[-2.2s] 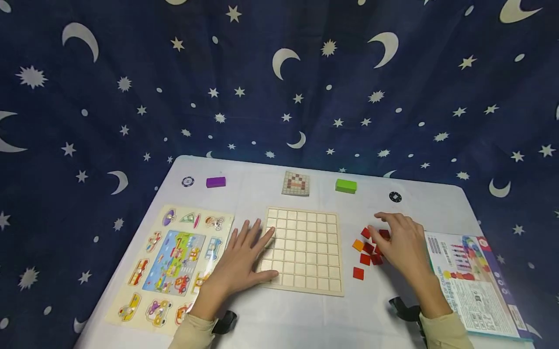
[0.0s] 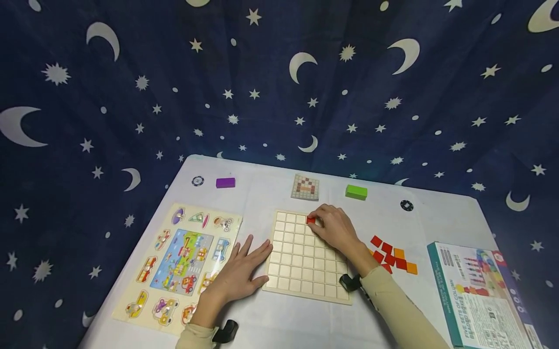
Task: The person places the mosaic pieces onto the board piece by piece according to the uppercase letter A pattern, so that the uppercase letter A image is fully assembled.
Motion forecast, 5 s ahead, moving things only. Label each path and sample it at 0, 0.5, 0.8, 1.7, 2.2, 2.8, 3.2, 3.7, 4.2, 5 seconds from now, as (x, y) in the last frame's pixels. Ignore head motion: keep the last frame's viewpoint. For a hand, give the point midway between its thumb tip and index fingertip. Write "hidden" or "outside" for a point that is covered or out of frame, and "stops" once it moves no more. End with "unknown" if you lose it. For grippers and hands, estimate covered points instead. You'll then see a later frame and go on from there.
red square tile: (376, 241) (377, 240) (378, 239) (330, 230) (320, 231) stops
red square tile: (387, 248) (387, 248) (387, 248) (387, 248) (387, 248) (388, 247) (389, 246) (373, 240) (332, 242) (331, 242)
right hand: (310, 222) (358, 230) (380, 242) (333, 232) (322, 234) (370, 240) (391, 249) (375, 241) (334, 245) (362, 250)

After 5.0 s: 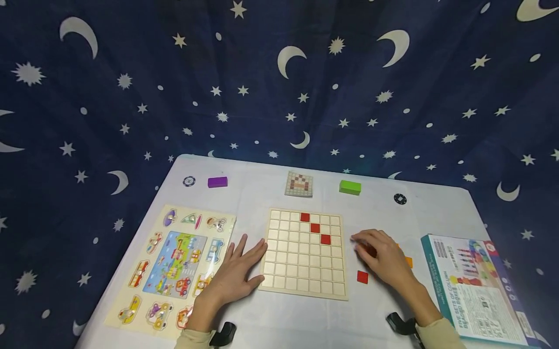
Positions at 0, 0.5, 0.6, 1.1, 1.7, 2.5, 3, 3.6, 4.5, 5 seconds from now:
red square tile: (384, 253) (384, 252) (384, 252) (359, 246) (326, 249) stops
red square tile: (372, 250) (372, 250) (372, 250) hidden hidden (372, 250) (374, 246) (332, 259) (326, 262) (326, 262)
right hand: (357, 245) (387, 254) (387, 254) (361, 248) (330, 255) (374, 250) (375, 249) (333, 262) (353, 262) (383, 266)

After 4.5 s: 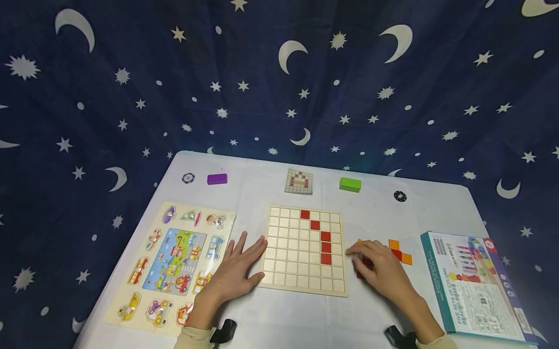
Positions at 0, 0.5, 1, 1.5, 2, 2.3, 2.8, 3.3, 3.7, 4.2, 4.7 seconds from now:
red square tile: (380, 260) (380, 261) (356, 243) (296, 227) stops
red square tile: (368, 260) (368, 260) (368, 260) (368, 260) (368, 260) (369, 261) (371, 261) (347, 248) (294, 238) (283, 232) (283, 232)
right hand: (353, 259) (383, 264) (358, 247) (298, 230) (304, 230) (342, 246) (370, 264) (346, 251) (294, 242) (283, 236) (336, 257)

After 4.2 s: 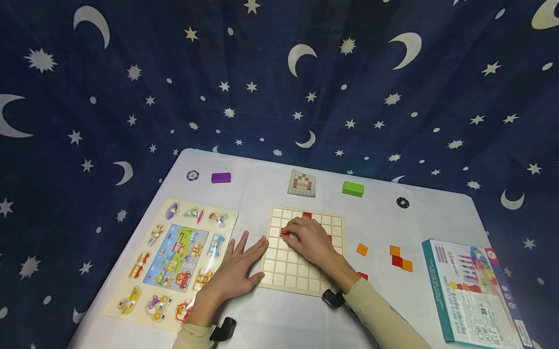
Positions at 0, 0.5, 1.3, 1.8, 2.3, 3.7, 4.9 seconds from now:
red square tile: (363, 276) (355, 271) (342, 263) (285, 246) stops
red square tile: (397, 261) (397, 261) (397, 261) (397, 261) (397, 261) (394, 262) (282, 255)
right hand: (284, 237) (337, 260) (341, 265) (285, 249) (286, 249) (393, 263) (283, 259)

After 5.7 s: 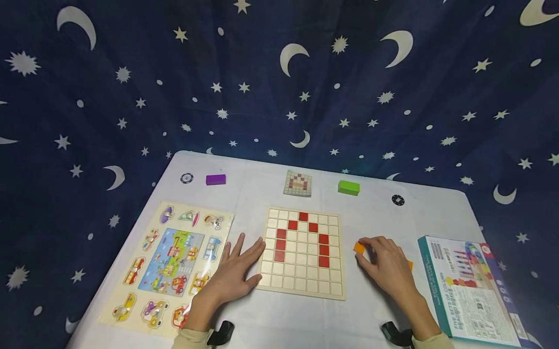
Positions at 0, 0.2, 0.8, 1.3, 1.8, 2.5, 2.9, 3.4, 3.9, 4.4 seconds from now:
orange square tile: (359, 248) (359, 249) (315, 245) (291, 246) stops
orange square tile: (392, 248) (392, 248) (392, 248) (392, 248) (378, 246) (360, 243) (308, 248) (302, 247) stops
orange square tile: (410, 266) (410, 266) (410, 266) (410, 266) (410, 266) (410, 266) (410, 266) (410, 266) (401, 265) (393, 264)
right hand: (361, 249) (362, 250) (318, 248) (294, 251) (363, 242) (361, 244) (311, 251) (308, 251) (396, 263) (398, 266)

